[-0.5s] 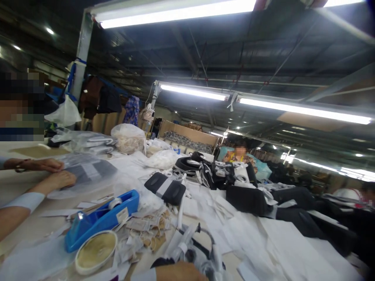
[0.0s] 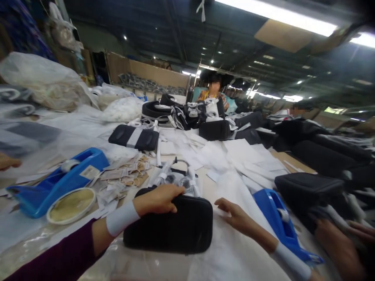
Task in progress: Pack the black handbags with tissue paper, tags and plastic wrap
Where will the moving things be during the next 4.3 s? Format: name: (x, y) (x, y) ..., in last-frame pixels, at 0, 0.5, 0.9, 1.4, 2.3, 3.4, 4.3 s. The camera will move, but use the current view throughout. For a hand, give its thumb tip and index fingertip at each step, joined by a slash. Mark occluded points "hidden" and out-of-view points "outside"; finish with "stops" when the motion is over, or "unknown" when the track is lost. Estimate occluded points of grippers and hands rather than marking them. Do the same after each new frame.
left hand: (174, 212)/(183, 199) (174, 211)/(182, 200) (173, 210)/(168, 176) (153, 202)/(150, 175) (147, 205)/(147, 174) (154, 195)/(150, 181) (154, 196)/(150, 185)
right hand: (224, 217)/(214, 206) (205, 208)/(202, 208) (204, 210)/(201, 196) (205, 205)/(202, 193) (196, 207)/(200, 193) stops

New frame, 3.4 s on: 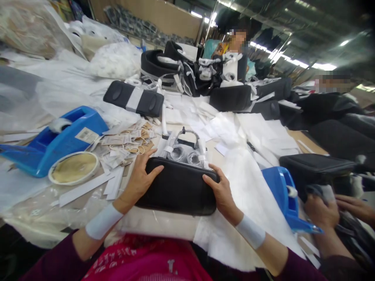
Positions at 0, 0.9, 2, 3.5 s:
left hand: (161, 165)/(157, 150) (161, 166)/(157, 155) (158, 167)/(148, 157) (163, 146)/(164, 137)
right hand: (205, 176)/(209, 166) (206, 176)/(210, 166) (203, 175)/(210, 166) (169, 169)/(166, 171)

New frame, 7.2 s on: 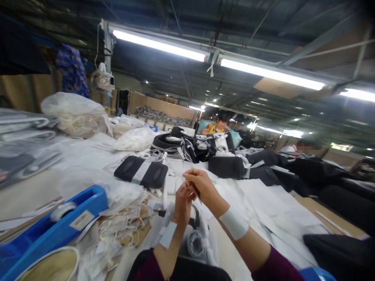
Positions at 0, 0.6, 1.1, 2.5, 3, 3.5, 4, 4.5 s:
brown hang tag with string: (193, 189) (214, 219) (215, 209) (200, 213) (212, 214) (211, 208) (203, 196) (197, 201)
right hand: (181, 176)/(184, 177) (203, 196)/(205, 201) (207, 190)/(210, 197) (196, 216)/(201, 221) (203, 212)/(204, 216) (208, 202)/(200, 196) (205, 201)/(207, 201) (201, 202)/(200, 200)

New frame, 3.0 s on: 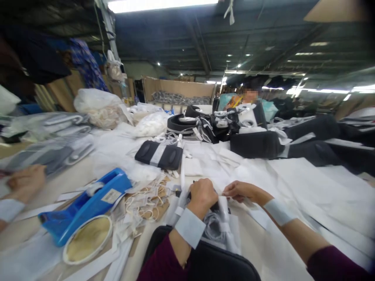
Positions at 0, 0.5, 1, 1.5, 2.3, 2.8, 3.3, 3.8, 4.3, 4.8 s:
brown hang tag with string: (234, 197) (232, 191) (220, 178) (214, 182) (216, 173) (224, 183) (249, 190) (245, 198) (235, 206) (235, 206)
left hand: (212, 191)/(211, 190) (212, 182)/(214, 184) (210, 172)/(209, 175) (210, 173)/(210, 175) (215, 171)/(215, 167) (220, 183)/(222, 185) (220, 189)/(230, 190) (212, 192)/(223, 190) (214, 183)/(219, 176) (220, 195)/(221, 189)
right hand: (223, 195)/(225, 198) (228, 185)/(219, 177) (224, 183)/(227, 184) (220, 184)/(218, 182) (218, 179)/(218, 178) (227, 191)/(220, 182) (248, 188)/(243, 188) (248, 195)/(248, 196) (193, 265)/(182, 248) (177, 251)/(162, 231)

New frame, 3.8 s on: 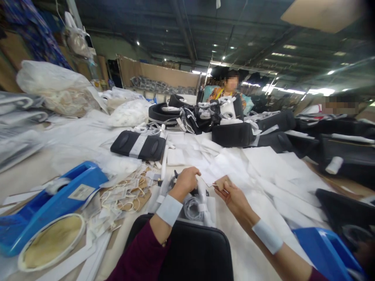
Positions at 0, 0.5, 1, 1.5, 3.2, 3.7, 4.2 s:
brown hang tag with string: (222, 183) (213, 192) stops
left hand: (193, 180)/(203, 178) (195, 172)/(199, 165) (200, 183)/(201, 177) (193, 178)/(195, 175) unknown
right hand: (224, 181)/(224, 181) (173, 248)/(163, 235) (155, 238)/(139, 222) outside/(168, 256) (244, 227)/(254, 220) unknown

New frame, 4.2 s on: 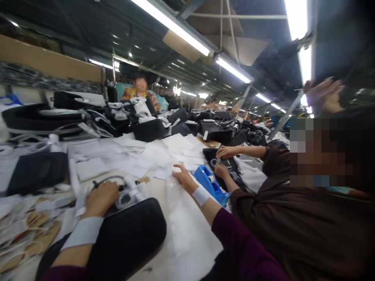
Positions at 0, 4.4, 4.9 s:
black handbag with wrapped handles: (111, 234) (115, 205) (121, 239)
right hand: (170, 172)/(172, 167) (211, 158)/(211, 162) unknown

